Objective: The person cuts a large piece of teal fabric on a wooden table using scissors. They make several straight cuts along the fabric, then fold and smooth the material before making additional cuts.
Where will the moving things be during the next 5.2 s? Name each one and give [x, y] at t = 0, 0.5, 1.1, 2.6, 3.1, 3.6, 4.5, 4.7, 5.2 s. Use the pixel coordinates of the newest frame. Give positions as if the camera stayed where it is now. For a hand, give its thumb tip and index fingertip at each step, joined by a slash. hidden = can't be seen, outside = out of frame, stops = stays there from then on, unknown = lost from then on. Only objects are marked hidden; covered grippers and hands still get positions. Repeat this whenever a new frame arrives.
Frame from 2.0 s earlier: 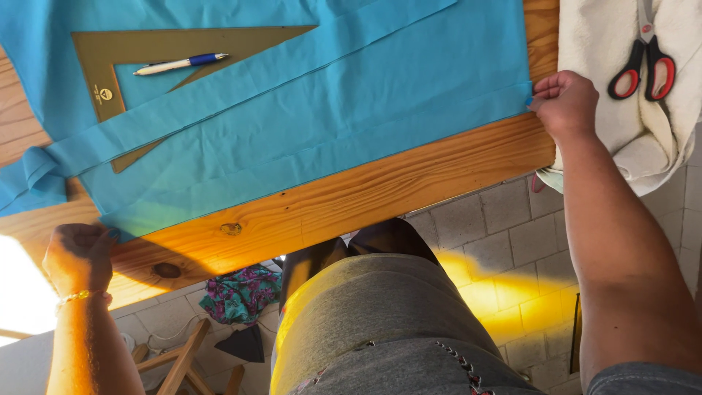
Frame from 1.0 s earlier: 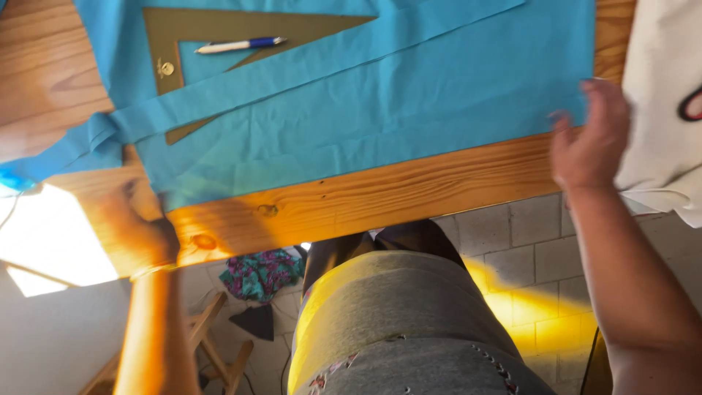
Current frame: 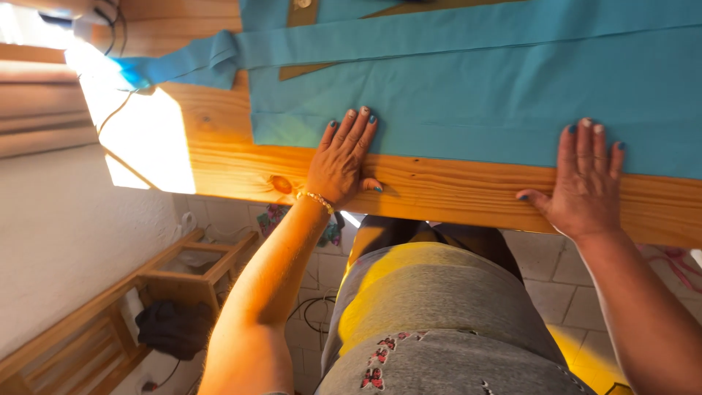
left hand: [383, 193]/[374, 121] [300, 177]/[270, 120] [301, 175]/[269, 120] [368, 188]/[363, 122] [391, 205]/[402, 132] [389, 207]/[398, 134] [404, 190]/[398, 124] [447, 200]/[425, 119] outside
right hand: [519, 197]/[569, 128] [514, 200]/[570, 130] [516, 202]/[569, 131] [446, 196]/[473, 132] [427, 199]/[443, 133] [434, 203]/[460, 133] outside outside outside

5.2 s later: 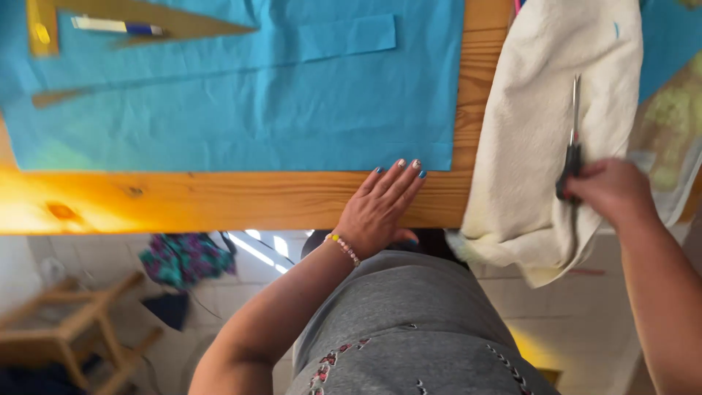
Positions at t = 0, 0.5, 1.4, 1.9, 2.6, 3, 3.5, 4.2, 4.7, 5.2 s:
red and black scissors: [574, 151] [532, 151] [508, 141] [497, 143] [496, 141] [497, 140] [494, 140] [486, 140] [481, 141] [477, 141]
left hand: [417, 243]/[423, 178] [469, 218]/[443, 164] stops
right hand: [566, 190]/[571, 188] [572, 169]/[572, 162] [545, 159]/[543, 148] [530, 160]/[533, 147] [530, 158]/[535, 144] [530, 158]/[538, 143] [527, 156]/[538, 142] [518, 156]/[530, 141] [511, 158]/[517, 144] [507, 157]/[520, 144]

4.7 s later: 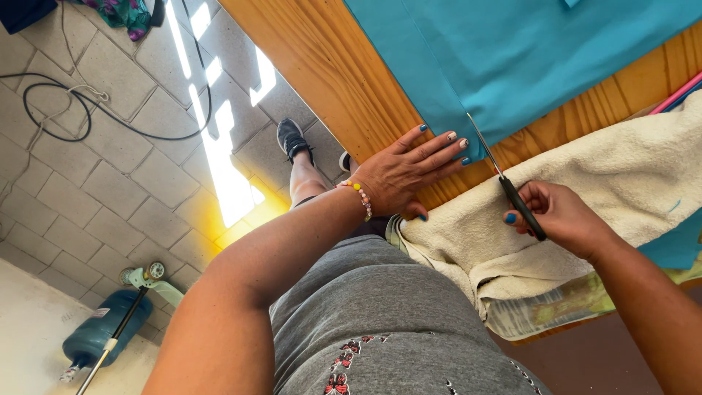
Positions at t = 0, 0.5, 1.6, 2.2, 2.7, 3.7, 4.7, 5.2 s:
red and black scissors: [503, 179] [505, 177] [501, 168] [500, 166] [498, 161] [581, 223] [551, 237] [545, 226]
long teal fabric strip: [381, 27] [381, 27] [381, 27] [381, 27] [381, 27] outside outside outside
left hand: [428, 220]/[463, 159] [428, 221]/[464, 160] [428, 220]/[463, 159] [428, 219]/[463, 158] [428, 220]/[463, 158] [466, 154]/[467, 157] outside unknown
right hand: [506, 216]/[521, 210] [506, 213]/[525, 213] [503, 205]/[523, 203] [503, 205]/[522, 201] [500, 198]/[518, 196] [568, 265]/[561, 253] [534, 268]/[571, 264] [510, 221]/[525, 219]

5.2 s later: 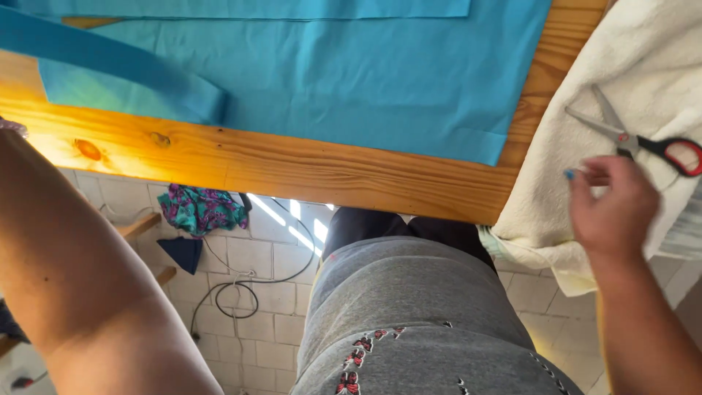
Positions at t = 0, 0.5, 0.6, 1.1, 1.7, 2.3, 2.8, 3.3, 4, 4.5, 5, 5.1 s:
long teal fabric strip: [241, 102] [164, 82] [147, 78] [129, 63] stops
right hand: [576, 174]/[587, 163] [496, 153]/[511, 161] [495, 153]/[510, 161] [505, 156]/[508, 157] [471, 151]/[480, 152] [460, 157]/[458, 150] [478, 147]/[481, 138] [475, 147]/[479, 135] [456, 147]/[453, 140] [448, 145]/[444, 142] stops

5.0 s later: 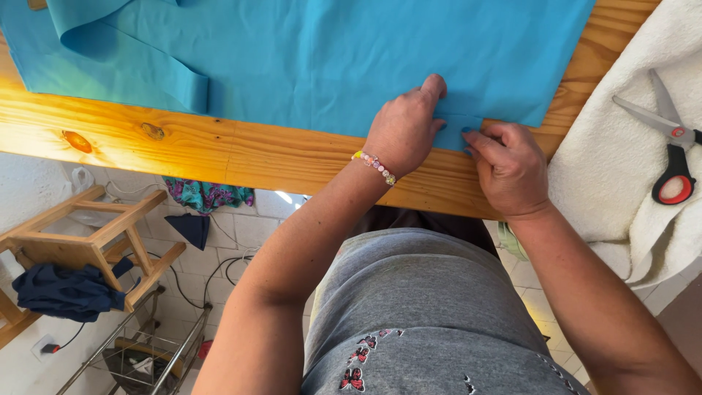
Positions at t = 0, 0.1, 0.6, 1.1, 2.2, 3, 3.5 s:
left hand: [437, 125]/[439, 99] [437, 125]/[437, 99] [438, 124]/[427, 96] [434, 121]/[428, 90] [426, 122]/[428, 92] [429, 122]/[430, 95] [424, 118]/[430, 101]

